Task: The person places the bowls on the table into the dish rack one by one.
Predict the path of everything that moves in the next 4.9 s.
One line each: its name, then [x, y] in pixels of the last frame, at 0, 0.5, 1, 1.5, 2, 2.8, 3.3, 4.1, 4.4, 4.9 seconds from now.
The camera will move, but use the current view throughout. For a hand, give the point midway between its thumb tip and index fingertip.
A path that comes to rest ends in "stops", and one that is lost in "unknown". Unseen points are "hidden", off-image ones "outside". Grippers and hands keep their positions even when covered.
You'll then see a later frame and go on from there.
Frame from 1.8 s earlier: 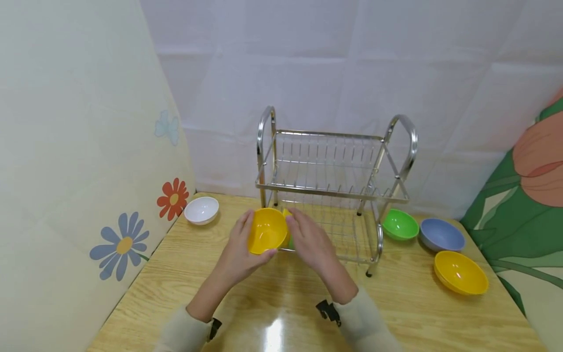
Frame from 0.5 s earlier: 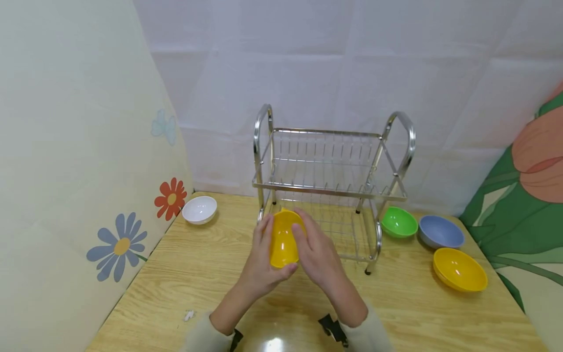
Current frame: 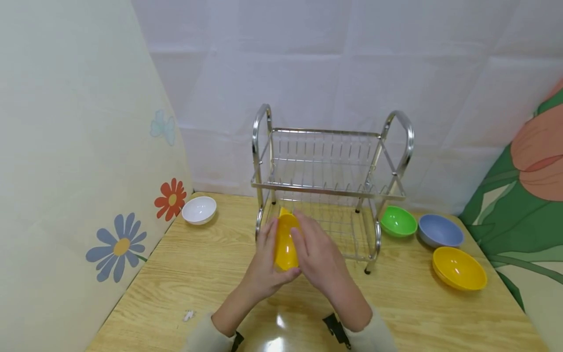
small yellow bowl: [287, 242] [296, 243] [303, 241] [308, 237] [316, 232] [320, 231] [317, 233] [311, 237] stops
left hand: [292, 243] [295, 246] [277, 239] [259, 233] [240, 225] [203, 218] [191, 218] [191, 216] [194, 213] [197, 212]
right hand: [294, 220] [298, 220] [304, 218] [312, 212] [319, 208] [323, 208] [319, 208] [312, 213] [311, 210] [307, 210]

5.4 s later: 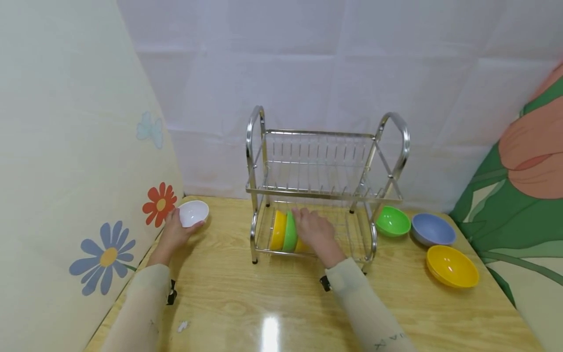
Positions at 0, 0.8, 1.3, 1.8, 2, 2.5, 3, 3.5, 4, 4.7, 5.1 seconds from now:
small yellow bowl: [301, 242] [300, 243] [304, 244] [314, 253] [315, 254] [320, 256] [319, 257] [319, 257] [326, 247] stops
white bowl: [193, 213] [194, 213] [192, 213] [172, 209] [162, 212] [179, 226] [199, 234] [221, 243] [246, 247] [265, 249] [272, 249]
left hand: [189, 217] [191, 215] [187, 214] [166, 211] [157, 212] [173, 226] [194, 234] [218, 245] [244, 247] [264, 250] [270, 250]

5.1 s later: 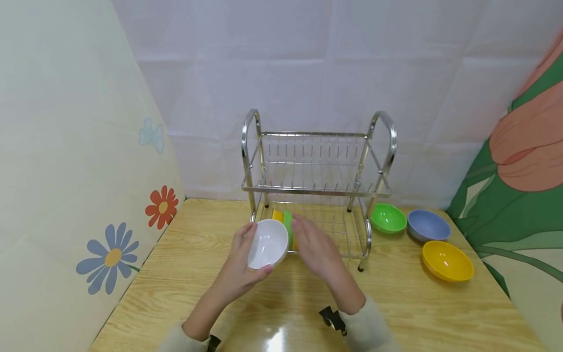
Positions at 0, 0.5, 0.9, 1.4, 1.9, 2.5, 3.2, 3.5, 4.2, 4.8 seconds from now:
white bowl: [267, 244] [274, 246] [280, 248] [284, 250] [288, 250] [295, 251] [305, 244] [309, 241] [320, 234] [326, 232]
left hand: [266, 246] [274, 247] [281, 250] [285, 252] [290, 252] [298, 254] [300, 251] [295, 248] [281, 239] [258, 223]
right hand: [296, 217] [294, 222] [294, 227] [296, 228] [299, 228] [303, 227] [314, 220] [317, 217] [326, 211] [330, 207]

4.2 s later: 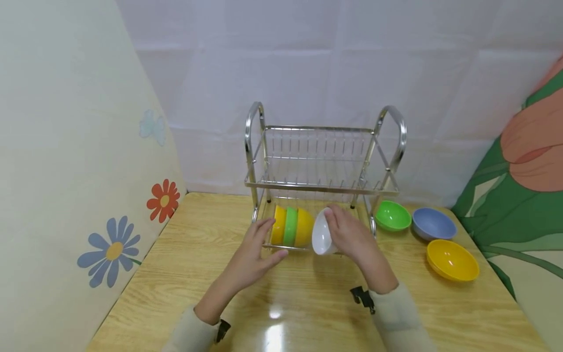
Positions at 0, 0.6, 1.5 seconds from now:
left hand: [283, 237] [261, 220] [242, 189]

